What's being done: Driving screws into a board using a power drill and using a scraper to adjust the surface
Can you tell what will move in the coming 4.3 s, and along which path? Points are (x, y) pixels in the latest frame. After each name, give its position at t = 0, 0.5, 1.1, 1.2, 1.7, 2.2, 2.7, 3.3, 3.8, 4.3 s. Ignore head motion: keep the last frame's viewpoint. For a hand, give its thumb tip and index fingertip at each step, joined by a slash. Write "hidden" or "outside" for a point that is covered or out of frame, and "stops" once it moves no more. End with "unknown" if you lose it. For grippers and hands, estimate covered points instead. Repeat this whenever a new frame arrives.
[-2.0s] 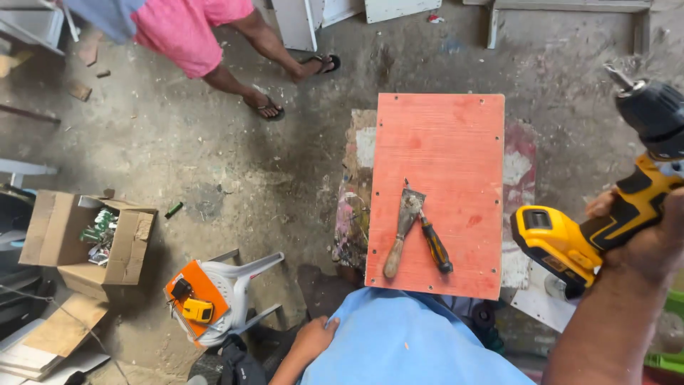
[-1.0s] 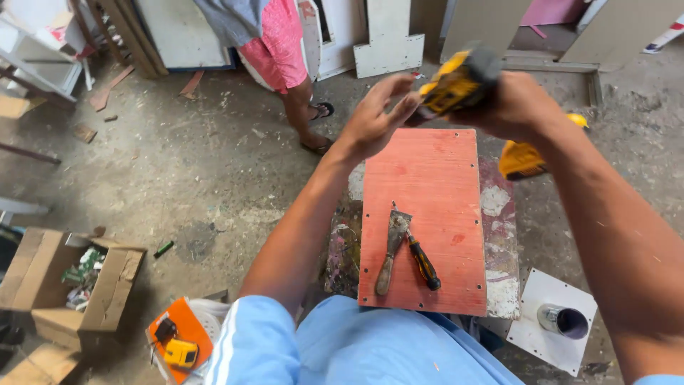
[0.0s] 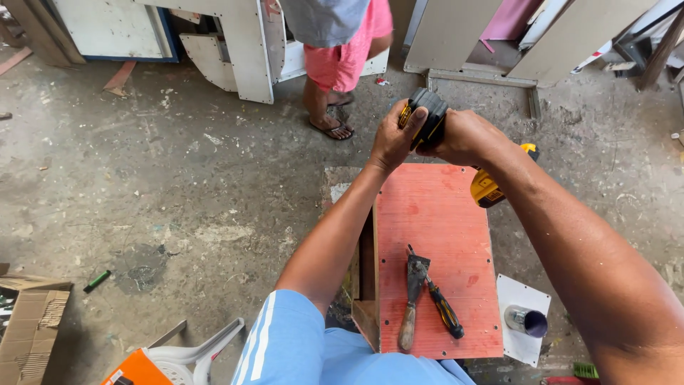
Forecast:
yellow and black cordless drill: (430, 123) (426, 122) (421, 122) (422, 121) (422, 123) (423, 120) (420, 118) stops
left hand: (426, 108)/(421, 104) (428, 113)/(417, 104) (413, 106)/(414, 103) (413, 106)/(414, 103) (412, 105)/(414, 104) (413, 103)/(417, 102) (409, 100)/(413, 102) (404, 100)/(407, 109) (402, 96)/(405, 108) (400, 95)/(397, 115)
right hand: (414, 156)/(438, 133) (426, 158)/(428, 143) (425, 156)/(423, 147) (424, 157)/(423, 147) (422, 158)/(422, 148) (421, 156)/(425, 151) (420, 155)/(422, 146) (421, 154)/(421, 143) (421, 154)/(420, 143) (424, 151)/(422, 153)

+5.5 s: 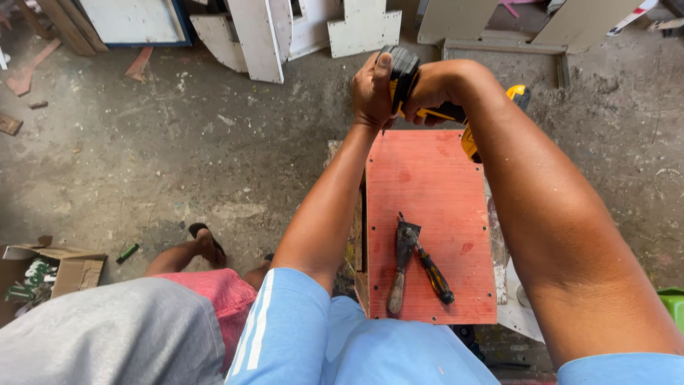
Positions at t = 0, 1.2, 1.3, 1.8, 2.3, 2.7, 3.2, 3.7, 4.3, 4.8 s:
yellow and black cordless drill: (404, 81) (399, 83) (400, 81) (427, 69) (478, 70) (446, 99) (390, 121) (387, 127) (379, 120) (392, 118)
small dark screw: (383, 132) (384, 130) (384, 130) (395, 151) (405, 172) (413, 189) stops
left hand: (385, 56)/(385, 77) (352, 98)/(369, 96) (361, 116)/(372, 109) (384, 134)/(385, 133) (393, 116)/(389, 131) (388, 176)/(390, 169) (349, 120)/(370, 102) (359, 122)/(376, 110) (356, 94)/(365, 96) (333, 130)/(349, 139)
right hand: (409, 117)/(407, 118) (414, 115)/(403, 115) (415, 113)/(405, 113) (435, 106)/(415, 96) (476, 109)/(452, 93) (443, 136)/(439, 119) (401, 152)/(398, 140) (399, 157)/(398, 148) (399, 147)/(397, 143) (411, 149)/(406, 143)

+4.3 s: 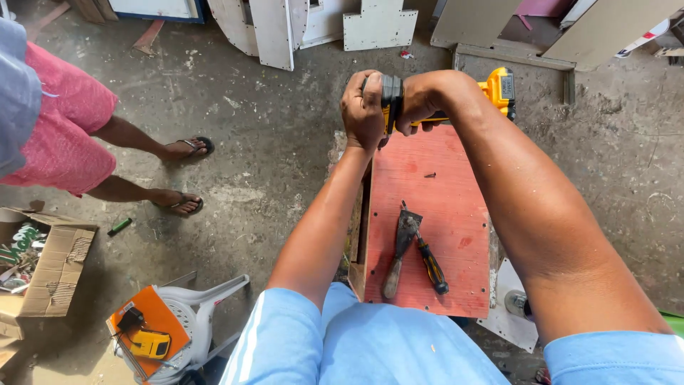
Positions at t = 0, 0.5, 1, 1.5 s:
yellow and black cordless drill: (392, 105) (405, 104) (410, 103) (392, 108)
left hand: (373, 76)/(380, 80) (344, 114)/(359, 125) (398, 163)/(396, 167) (393, 166)/(375, 158)

